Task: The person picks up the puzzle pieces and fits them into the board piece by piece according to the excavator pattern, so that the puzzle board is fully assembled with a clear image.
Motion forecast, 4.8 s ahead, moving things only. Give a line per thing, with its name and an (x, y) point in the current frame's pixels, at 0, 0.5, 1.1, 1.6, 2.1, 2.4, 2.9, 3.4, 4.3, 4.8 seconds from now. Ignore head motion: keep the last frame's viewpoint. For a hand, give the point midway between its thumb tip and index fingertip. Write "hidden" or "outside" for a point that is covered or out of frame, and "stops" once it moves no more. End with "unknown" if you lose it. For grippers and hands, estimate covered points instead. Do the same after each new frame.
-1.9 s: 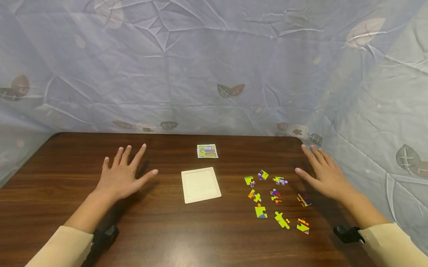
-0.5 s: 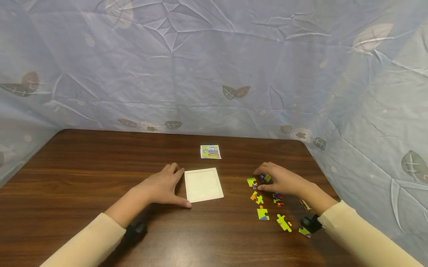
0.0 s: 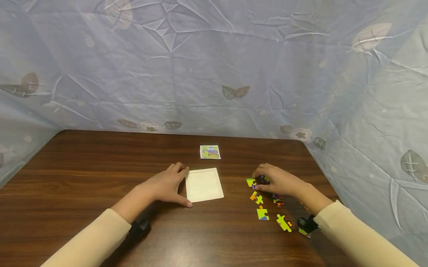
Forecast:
green corner piece with excavator arm: (251, 182) (251, 183) (251, 183) (231, 177) (211, 179) (207, 180) (201, 177) stops
left hand: (190, 185) (196, 184) (197, 184) stops
right hand: (252, 183) (252, 184) (253, 184) (233, 177) (214, 178) (210, 179) (204, 179) (204, 178) (204, 178) (224, 173)

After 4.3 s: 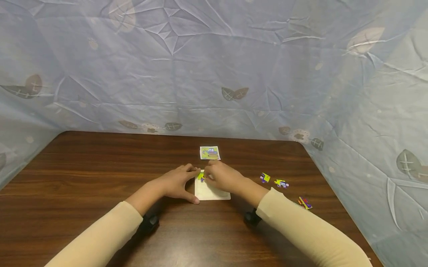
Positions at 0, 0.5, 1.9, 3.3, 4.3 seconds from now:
green and lavender edge piece: (281, 183) (281, 183) (281, 183) (278, 183) (228, 180)
right hand: (204, 178) (224, 173) (282, 187) (279, 185) (231, 182)

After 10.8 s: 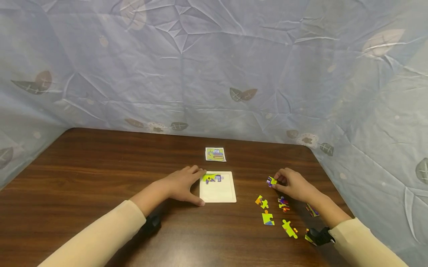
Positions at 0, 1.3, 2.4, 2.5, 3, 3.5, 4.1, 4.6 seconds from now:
green corner piece with purple cab: (272, 182) (256, 181) (228, 181) stops
right hand: (273, 184) (258, 182) (230, 182) stops

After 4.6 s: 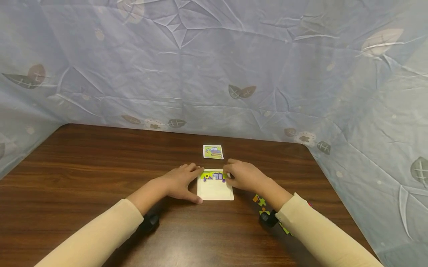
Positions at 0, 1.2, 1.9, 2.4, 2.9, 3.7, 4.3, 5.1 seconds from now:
green piece with orange bucket: (259, 200) (259, 200) (259, 200) (259, 200) (259, 200) (259, 197) (256, 187) (224, 186)
right hand: (225, 179) (225, 178) (225, 175) (248, 184) (260, 197) (261, 199) (257, 189) (226, 187)

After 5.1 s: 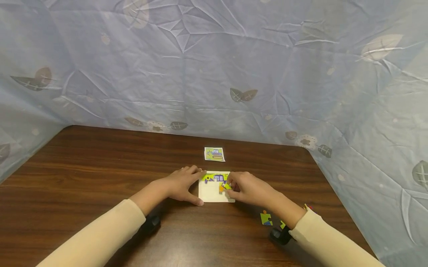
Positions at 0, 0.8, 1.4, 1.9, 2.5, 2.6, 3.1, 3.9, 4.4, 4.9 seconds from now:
green piece with orange bucket: (225, 188) (208, 186) stops
right hand: (227, 189) (211, 187) (209, 187) (207, 189) (206, 186) (207, 187) (206, 188) (210, 187) (212, 189) (249, 188)

